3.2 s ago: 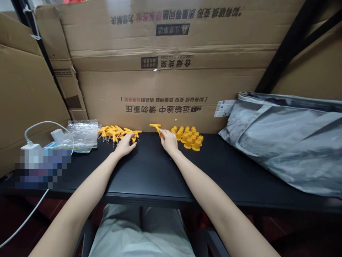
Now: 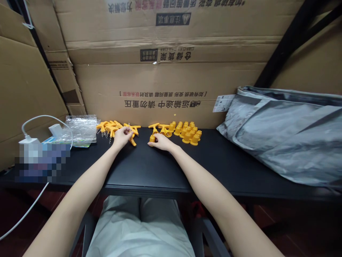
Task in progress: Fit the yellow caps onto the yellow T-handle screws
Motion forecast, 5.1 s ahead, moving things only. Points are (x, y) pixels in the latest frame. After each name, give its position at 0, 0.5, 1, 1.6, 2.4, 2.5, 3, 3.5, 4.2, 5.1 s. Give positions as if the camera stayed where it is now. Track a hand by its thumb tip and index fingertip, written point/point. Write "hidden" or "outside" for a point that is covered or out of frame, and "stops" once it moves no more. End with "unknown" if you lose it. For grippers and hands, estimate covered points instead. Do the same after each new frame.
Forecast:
yellow T-handle screw: (131, 139) (133, 140) (138, 143) (137, 143) (137, 138) (137, 138) (137, 139) (136, 138) stops
left hand: (133, 132)/(131, 132) (136, 138)/(138, 133) (137, 145)/(141, 143) (135, 141)/(136, 137) (137, 139)/(136, 133) (139, 141)/(137, 134) (135, 142)/(137, 139) (134, 141)/(135, 138) stops
right hand: (149, 144)/(154, 142) (148, 144)/(152, 142) (159, 141)/(155, 138) (152, 144)/(149, 140) (152, 139)/(150, 135) (152, 139)/(150, 135) (151, 141)/(148, 137) (148, 140)/(145, 136) (151, 129)/(152, 142) (150, 129)/(150, 139)

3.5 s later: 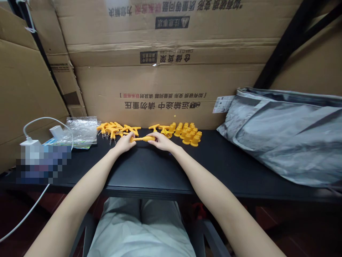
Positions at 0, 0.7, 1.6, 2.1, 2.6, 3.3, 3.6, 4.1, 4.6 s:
left hand: (134, 143)/(135, 139) (134, 141)/(135, 138) (134, 140)/(135, 137) (134, 141)/(136, 137) (134, 141)/(134, 138) (138, 140)/(134, 138) (138, 139)/(135, 139) (138, 143)/(135, 139) (137, 140)/(135, 131)
right hand: (148, 142)/(146, 137) (151, 130)/(153, 143) (150, 131)/(150, 140) (151, 128)/(152, 144) (149, 138)/(149, 137) (149, 138)/(150, 135) (149, 137)/(150, 137) (149, 137)/(151, 137) (150, 134)/(153, 132)

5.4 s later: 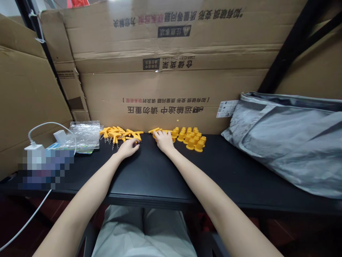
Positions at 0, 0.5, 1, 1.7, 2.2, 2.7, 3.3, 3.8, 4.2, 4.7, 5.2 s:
yellow cap: (191, 144) (191, 144) (188, 145) (162, 146) (161, 143) (160, 144) (155, 143) stops
yellow T-handle screw: hidden hidden (130, 139) (134, 139) (136, 147) (137, 149) (140, 149) (140, 150) (140, 147) (139, 143) (138, 143)
left hand: (139, 145)/(140, 143) (139, 146)/(140, 147) (131, 143)/(133, 141) (132, 140)/(134, 136) (137, 140)/(137, 138) (138, 147)/(138, 141) (140, 151)/(143, 149) (141, 153)/(142, 151) (141, 149)/(142, 148) (141, 145)/(141, 142) (140, 145)/(137, 138)
right hand: (157, 138)/(153, 132) (157, 138)/(157, 136) (185, 138)/(187, 134) (159, 140)/(158, 141) (157, 147)/(158, 142) (158, 147)/(158, 144) (158, 145)/(154, 141) (157, 146)/(153, 142) (155, 148)/(151, 144) stops

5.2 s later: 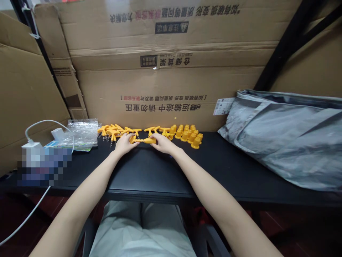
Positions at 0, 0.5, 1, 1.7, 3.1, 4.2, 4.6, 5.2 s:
right hand: (152, 144)/(149, 141) (154, 143)/(151, 140) (151, 144)/(149, 140) (151, 143)/(150, 135) (151, 141)/(151, 137) (151, 140)/(152, 142) stops

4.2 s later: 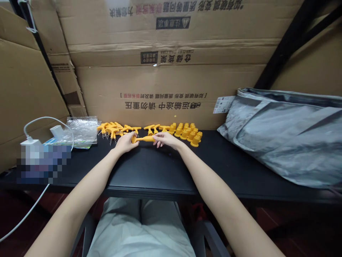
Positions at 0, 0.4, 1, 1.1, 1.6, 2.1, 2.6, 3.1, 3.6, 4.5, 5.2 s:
yellow cap: (149, 138) (149, 139) (149, 139) (149, 139) (149, 138) (148, 139) (149, 139) (149, 139) (148, 137) (152, 129) (147, 134)
yellow T-handle screw: (137, 139) (137, 139) (137, 139) (137, 139) (137, 140) (137, 139) (137, 140) (137, 140) (137, 139) (147, 124) (144, 128)
left hand: (138, 142)/(137, 138) (138, 142)/(136, 138) (139, 141)/(136, 138) (139, 141)/(136, 138) (139, 141)/(137, 138) (139, 141)/(137, 138) (140, 141)/(136, 138) (137, 143)/(136, 138) (136, 143)/(137, 137) (129, 139)/(131, 136) (129, 139)/(130, 135)
right hand: (151, 137)/(152, 140) (150, 134)/(153, 141) (150, 135)/(151, 141) (150, 135)/(151, 140) (150, 136)/(150, 139) (150, 138)/(150, 139) (150, 137)/(151, 140) (150, 139)/(151, 139) (151, 139)/(152, 136) (154, 131)/(149, 126) (151, 138)/(146, 130)

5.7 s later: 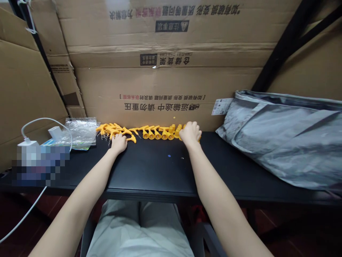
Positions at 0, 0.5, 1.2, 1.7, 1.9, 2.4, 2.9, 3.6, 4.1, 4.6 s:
yellow cap: (194, 143) (193, 143) (191, 142) (174, 142) (167, 142) (157, 141) (154, 140) (149, 140) stops
left hand: (127, 140)/(127, 139) (129, 138)/(128, 138) (128, 133)/(127, 134) (132, 142)/(131, 142) (132, 144)/(131, 143) (131, 139)/(131, 138) (131, 140)/(132, 136) (134, 142)/(134, 139) stops
right hand: (185, 130)/(187, 126) (191, 135)/(196, 131) (190, 137)/(192, 133) unknown

